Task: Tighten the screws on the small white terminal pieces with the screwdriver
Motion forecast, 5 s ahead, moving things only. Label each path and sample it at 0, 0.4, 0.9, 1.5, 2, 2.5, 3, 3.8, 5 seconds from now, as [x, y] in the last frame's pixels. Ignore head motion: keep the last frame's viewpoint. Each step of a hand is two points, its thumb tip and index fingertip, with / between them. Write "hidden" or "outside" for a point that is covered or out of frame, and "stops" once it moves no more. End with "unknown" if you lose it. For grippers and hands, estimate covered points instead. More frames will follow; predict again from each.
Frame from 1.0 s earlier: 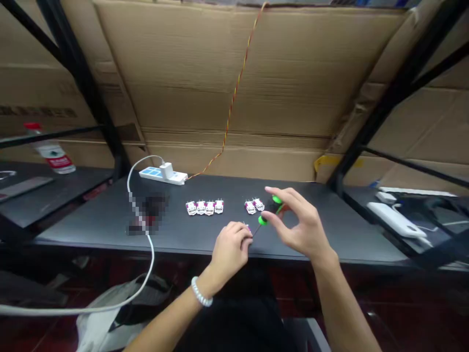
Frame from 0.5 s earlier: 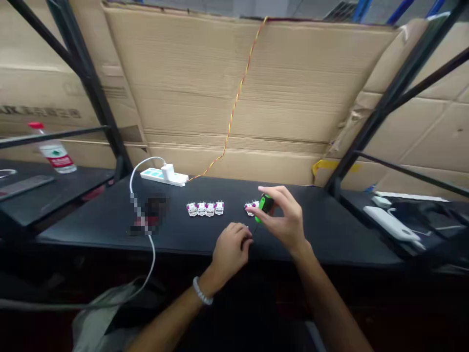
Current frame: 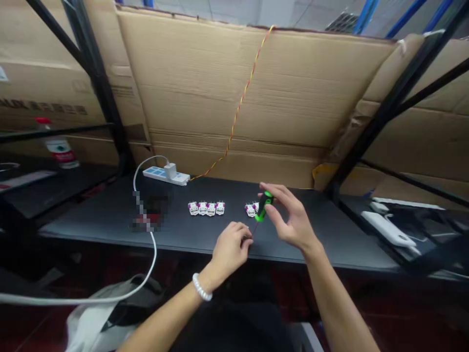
green and black screwdriver: [262, 208] [264, 209] [263, 210] [261, 209] [265, 209] [264, 209] [261, 211] [268, 212] [276, 207]
right hand: [263, 206]/[258, 187] [264, 206]/[259, 186] [257, 209]/[257, 189] [263, 208]/[257, 186] [259, 209]/[259, 188] [264, 208]/[261, 185] [265, 206]/[258, 186] [264, 210]/[261, 193] [274, 201]/[279, 192]

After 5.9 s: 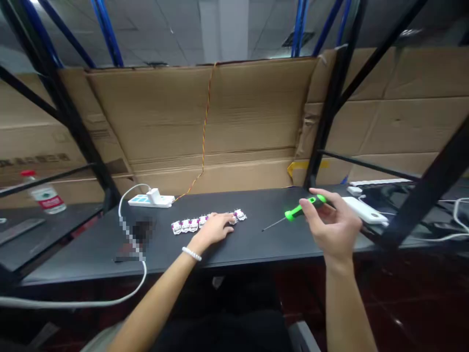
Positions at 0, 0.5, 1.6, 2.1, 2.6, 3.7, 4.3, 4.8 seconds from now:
green and black screwdriver: [298, 210] [299, 209] [292, 212] [287, 214] [288, 214] [289, 211] [245, 231] [236, 241]
small white terminal piece: [232, 218] hidden [220, 217] stops
small white terminal piece: [240, 215] [242, 214] [235, 234] [226, 249] [226, 244] stops
left hand: [231, 228]/[236, 224] [237, 219]/[241, 217] [237, 253]/[245, 247] [228, 249]/[234, 247] [232, 225]/[238, 224] [234, 217]/[239, 222] [226, 231]/[232, 236] [214, 234]/[218, 239]
right hand: [301, 199]/[308, 191] [301, 199]/[307, 191] [292, 203]/[298, 194] [286, 205]/[292, 194] [288, 205]/[293, 195] [295, 199]/[293, 189] [230, 229]/[231, 234] [220, 238]/[217, 242]

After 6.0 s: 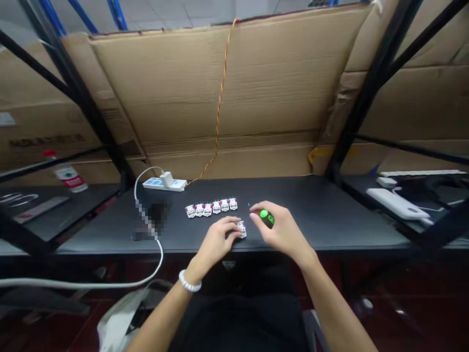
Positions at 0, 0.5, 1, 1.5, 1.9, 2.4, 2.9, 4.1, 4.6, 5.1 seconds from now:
green and black screwdriver: [267, 218] [268, 217] [275, 213] [275, 213] [276, 213] [274, 208] [267, 202] [245, 200] stops
right hand: [253, 215]/[250, 215] [254, 214]/[251, 214] [260, 209]/[256, 207] [260, 209]/[256, 206] [261, 209]/[257, 206] [269, 204]/[264, 187] [267, 198]/[269, 185] [240, 197]/[237, 180] [239, 201]/[235, 184] [246, 200]/[237, 181]

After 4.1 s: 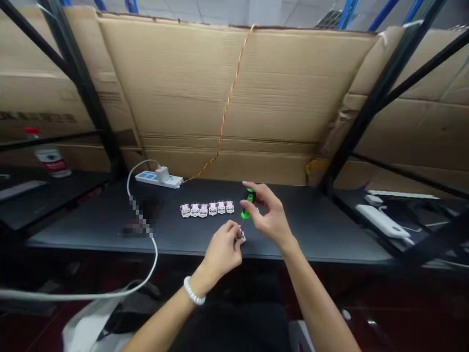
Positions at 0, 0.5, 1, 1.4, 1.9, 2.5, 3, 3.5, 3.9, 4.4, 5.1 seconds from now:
green and black screwdriver: [248, 205] [245, 206] [247, 207] [247, 208] [249, 210] [246, 207] [248, 208] [251, 208] [242, 211] [232, 207] [232, 206]
right hand: [244, 202]/[242, 184] [242, 206]/[240, 188] [249, 205]/[243, 186] [248, 207]/[242, 185] [243, 207]/[242, 188] [246, 208]/[242, 185] [250, 207]/[244, 186] [246, 209]/[245, 188] [239, 212]/[234, 191] [232, 207]/[224, 183] [233, 207]/[225, 182]

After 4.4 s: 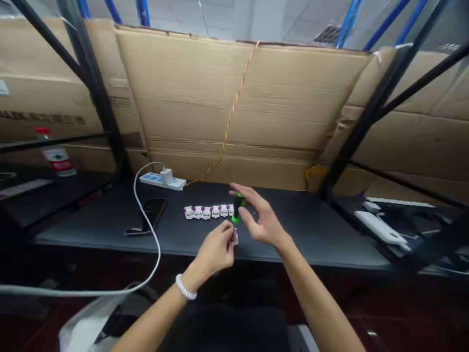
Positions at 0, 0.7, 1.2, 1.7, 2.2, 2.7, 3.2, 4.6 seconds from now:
green and black screwdriver: [237, 209] [238, 208] [238, 209] [240, 212] [237, 209] [264, 205] [305, 211] [312, 210]
left hand: [232, 241]/[236, 243] [232, 242]/[236, 243] [231, 243]/[236, 244] [231, 243]/[236, 244] [231, 243]/[236, 244] [232, 242]/[236, 243] [244, 212]/[247, 211] [235, 233]/[237, 241]
right hand: [237, 209]/[230, 186] [238, 209]/[231, 186] [238, 208]/[231, 190] [235, 212]/[232, 196] [237, 211]/[230, 187] [268, 204]/[270, 184] [315, 205]/[322, 192] [320, 205]/[329, 192]

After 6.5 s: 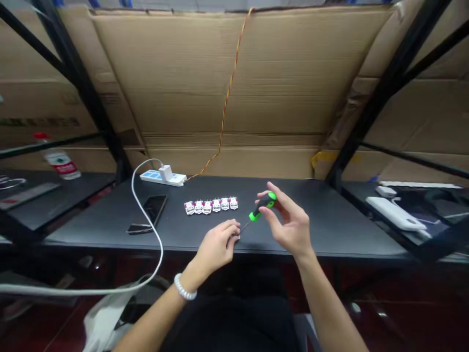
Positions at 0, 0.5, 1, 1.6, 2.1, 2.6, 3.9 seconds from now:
green and black screwdriver: [260, 208] [251, 207] [239, 206] [244, 205] stops
right hand: [261, 210]/[267, 184] [247, 206]/[247, 185] [241, 204]/[232, 186] [241, 204]/[238, 187] [242, 204]/[233, 185] [239, 203]/[234, 184] [243, 202]/[235, 178]

